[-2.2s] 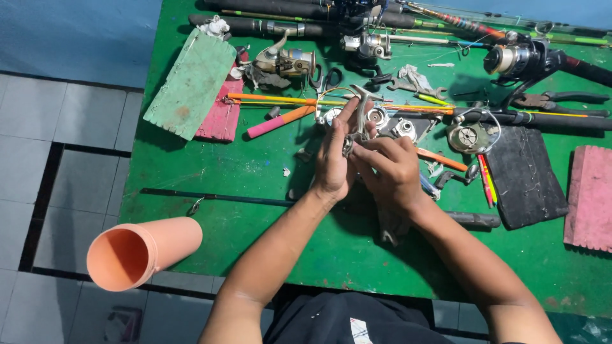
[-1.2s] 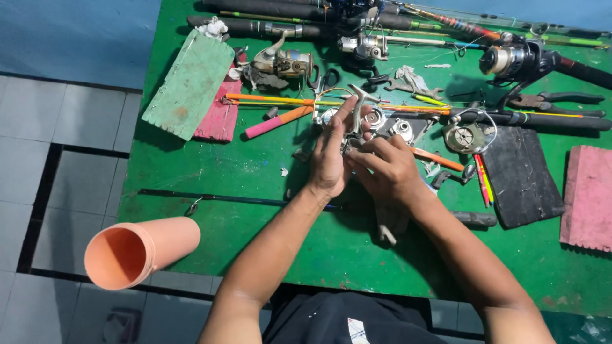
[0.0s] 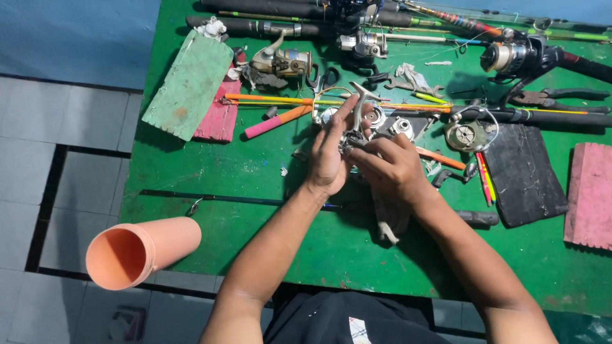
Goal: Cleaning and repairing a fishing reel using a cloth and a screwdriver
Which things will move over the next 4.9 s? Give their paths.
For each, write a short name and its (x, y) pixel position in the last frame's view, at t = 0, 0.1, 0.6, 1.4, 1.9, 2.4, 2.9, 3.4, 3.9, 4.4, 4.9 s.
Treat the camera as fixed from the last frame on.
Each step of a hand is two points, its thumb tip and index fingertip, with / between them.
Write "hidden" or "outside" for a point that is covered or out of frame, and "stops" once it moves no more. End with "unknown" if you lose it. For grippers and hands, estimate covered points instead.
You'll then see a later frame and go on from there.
gray cleaning cloth: (389, 216) (391, 215) (392, 217) (391, 220) (393, 218) (395, 210) (395, 191) (394, 213) (393, 184) (393, 213) (395, 209)
right hand: (355, 155)/(350, 151) (361, 150)/(360, 153) (361, 151)/(359, 135) (358, 155)/(353, 150) (356, 150)/(347, 146) (363, 151)/(366, 152) (390, 130)/(391, 124) (360, 151)/(357, 147) (401, 128)/(391, 134) (358, 146)/(360, 150) (367, 157)/(366, 155)

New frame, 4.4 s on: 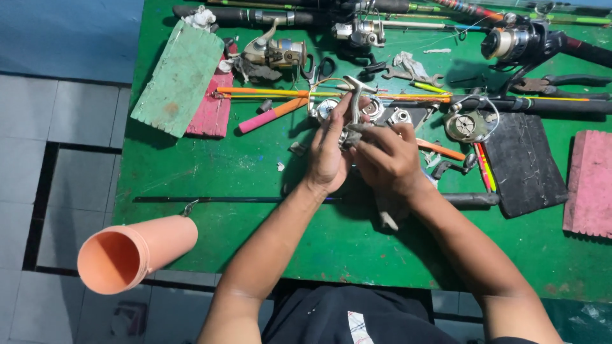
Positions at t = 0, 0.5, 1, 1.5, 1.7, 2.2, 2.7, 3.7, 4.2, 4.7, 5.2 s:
silver fishing reel body: (351, 127) (351, 127) (346, 125) (348, 127) (350, 129) (337, 127) (341, 133) (383, 158) (372, 155) (366, 148) (377, 149)
gray cleaning cloth: (388, 208) (389, 204) (388, 203) (386, 211) (386, 215) (384, 178) (393, 194) (411, 179) (416, 183) (400, 176) (410, 149)
left hand: (334, 112)/(350, 92) (334, 110)/(351, 93) (332, 111)/(338, 89) (338, 117)/(341, 89) (340, 118)/(343, 91) (311, 107)/(332, 84) (307, 105)/(349, 89) (404, 188)/(394, 119) (382, 168)/(396, 119) (388, 159)/(374, 101) (367, 123)/(390, 115)
right hand: (351, 141)/(354, 145) (360, 151)/(359, 150) (361, 146)/(357, 142) (351, 153)/(356, 155) (348, 151)/(351, 156) (383, 132)/(375, 136) (391, 159)/(382, 161) (440, 156)/(443, 135) (544, 153)/(510, 197) (395, 175)/(398, 151) (412, 153)/(408, 145)

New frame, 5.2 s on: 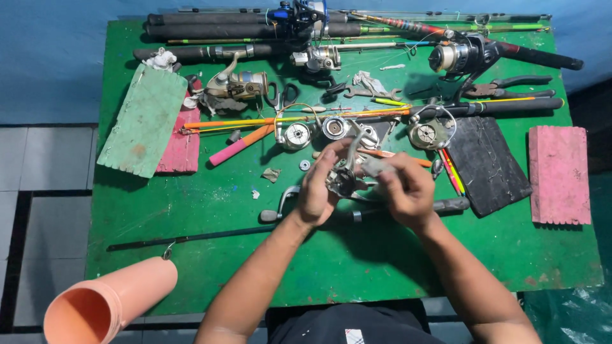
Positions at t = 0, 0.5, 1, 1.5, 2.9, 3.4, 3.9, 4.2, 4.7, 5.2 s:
silver fishing reel body: (344, 175) (346, 183) (348, 185) (345, 182) (344, 185) (339, 172) (351, 182) (355, 188) (355, 189) (346, 166)
gray cleaning cloth: (376, 172) (360, 170) (374, 156) (353, 174) (367, 153) (399, 160) (380, 158) (379, 155) (375, 153) (411, 163)
left hand: (331, 152)/(352, 140) (328, 156)/(363, 154) (323, 151)/(361, 153) (320, 159)/(357, 151) (321, 165)/(358, 152) (338, 164)/(348, 145) (365, 184)/(366, 155) (366, 192)/(372, 172) (366, 191)/(371, 174) (357, 166)/(357, 158)
right hand: (378, 176)/(374, 168) (358, 173)/(354, 171) (377, 155)/(372, 152) (355, 181)/(346, 177) (376, 157)/(366, 153) (396, 153)/(391, 144) (381, 160)/(382, 151) (377, 155)/(384, 147) (376, 152)/(381, 146) (420, 148)/(413, 143)

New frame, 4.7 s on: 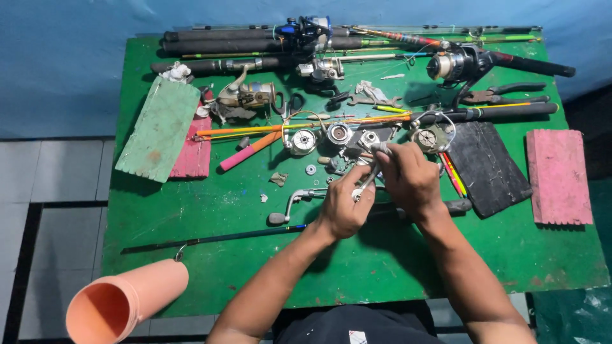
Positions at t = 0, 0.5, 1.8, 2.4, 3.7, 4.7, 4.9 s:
silver fishing reel body: (361, 186) (354, 166) (357, 176) (355, 176) (363, 175) (344, 173) (341, 174)
gray cleaning cloth: (381, 153) (414, 162) (371, 167) (369, 168) (412, 155) (365, 154) (354, 168)
left hand: (372, 188)/(377, 173) (364, 165)/(364, 158) (364, 171)/(356, 181) (357, 175)/(354, 187) (378, 194)/(380, 174) (319, 150)/(353, 160) (315, 150)/(352, 162)
right hand: (381, 152)/(386, 147) (423, 149)/(416, 144) (369, 182)/(368, 157) (369, 188)/(366, 159) (405, 149)/(405, 153) (374, 170)/(366, 152) (360, 183)/(349, 168)

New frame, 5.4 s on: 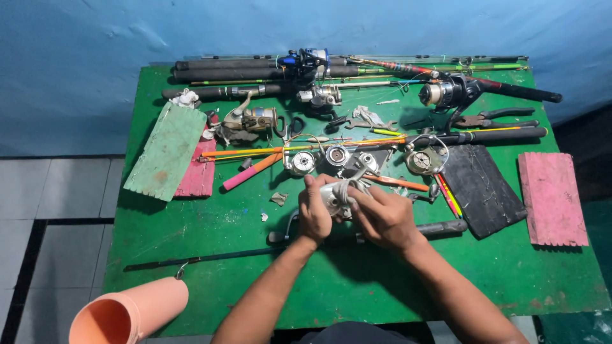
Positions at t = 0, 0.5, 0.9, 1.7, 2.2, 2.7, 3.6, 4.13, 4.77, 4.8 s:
gray cleaning cloth: (346, 193) (349, 190) (350, 190) (347, 191) (347, 195) (349, 197) (352, 183) (360, 176) (355, 177) (353, 179)
left hand: (305, 175)/(345, 186) (307, 176)/(346, 188) (313, 178)/(347, 192) (315, 182)/(342, 195) (315, 185)/(346, 197) (315, 185)/(343, 196) (315, 186)/(341, 186) (326, 193)/(346, 191) stops
right hand: (356, 203)/(348, 189) (360, 201)/(352, 187) (362, 197)/(351, 184) (355, 200)/(346, 189) (356, 204)/(346, 190) (356, 198)/(339, 188) (360, 196)/(351, 177) (365, 192)/(359, 175) (360, 195)/(355, 176) (358, 200)/(352, 179)

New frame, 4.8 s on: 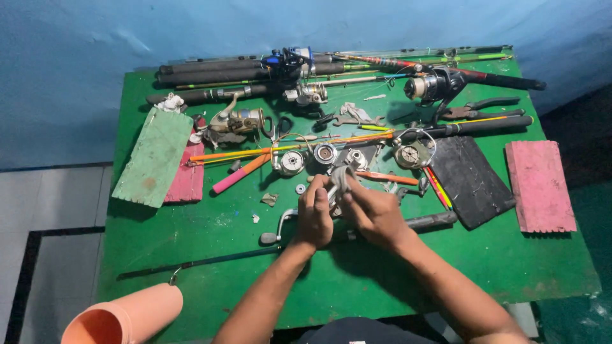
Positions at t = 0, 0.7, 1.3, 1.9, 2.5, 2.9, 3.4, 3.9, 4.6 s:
silver fishing reel body: (332, 195) (327, 199) (329, 197) (328, 203) (319, 200) (328, 191) (330, 193) (327, 186) (332, 196)
gray cleaning cloth: (342, 179) (334, 191) (348, 178) (335, 193) (333, 193) (325, 203) (326, 204) (354, 188) (342, 202)
left hand: (318, 190)/(336, 190) (311, 196)/(336, 194) (311, 194)/(334, 191) (312, 209)/(338, 191) (298, 207)/(330, 187) (304, 214)/(334, 187) (303, 215)/(334, 189) (301, 173)/(335, 174) (315, 180)/(333, 197)
right hand: (348, 200)/(342, 179) (343, 204)/(335, 190) (356, 192)/(348, 176) (342, 208)/(332, 194) (343, 210)/(335, 195) (341, 216)/(329, 197) (339, 216)/(329, 195) (359, 186)/(348, 174) (342, 214)/(339, 202)

